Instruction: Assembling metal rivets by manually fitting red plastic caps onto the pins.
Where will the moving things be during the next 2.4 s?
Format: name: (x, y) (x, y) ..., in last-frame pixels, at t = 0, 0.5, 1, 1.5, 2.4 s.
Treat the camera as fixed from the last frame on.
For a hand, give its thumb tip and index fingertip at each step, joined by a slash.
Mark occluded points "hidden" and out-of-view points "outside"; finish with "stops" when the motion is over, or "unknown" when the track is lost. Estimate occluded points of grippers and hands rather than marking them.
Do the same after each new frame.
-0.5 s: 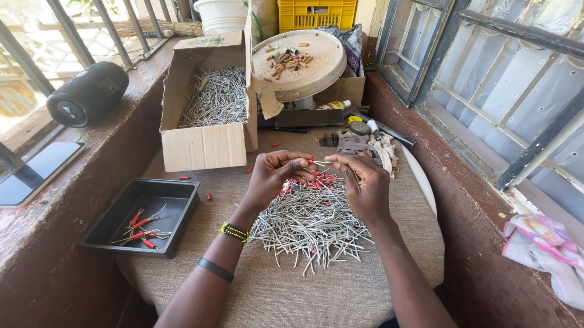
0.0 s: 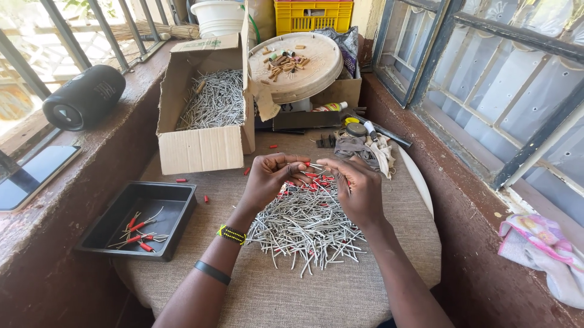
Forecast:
right hand: (331, 167)/(320, 164) (326, 170)/(318, 168) (324, 164)/(321, 161) (335, 163)/(318, 150) (332, 167)/(327, 164)

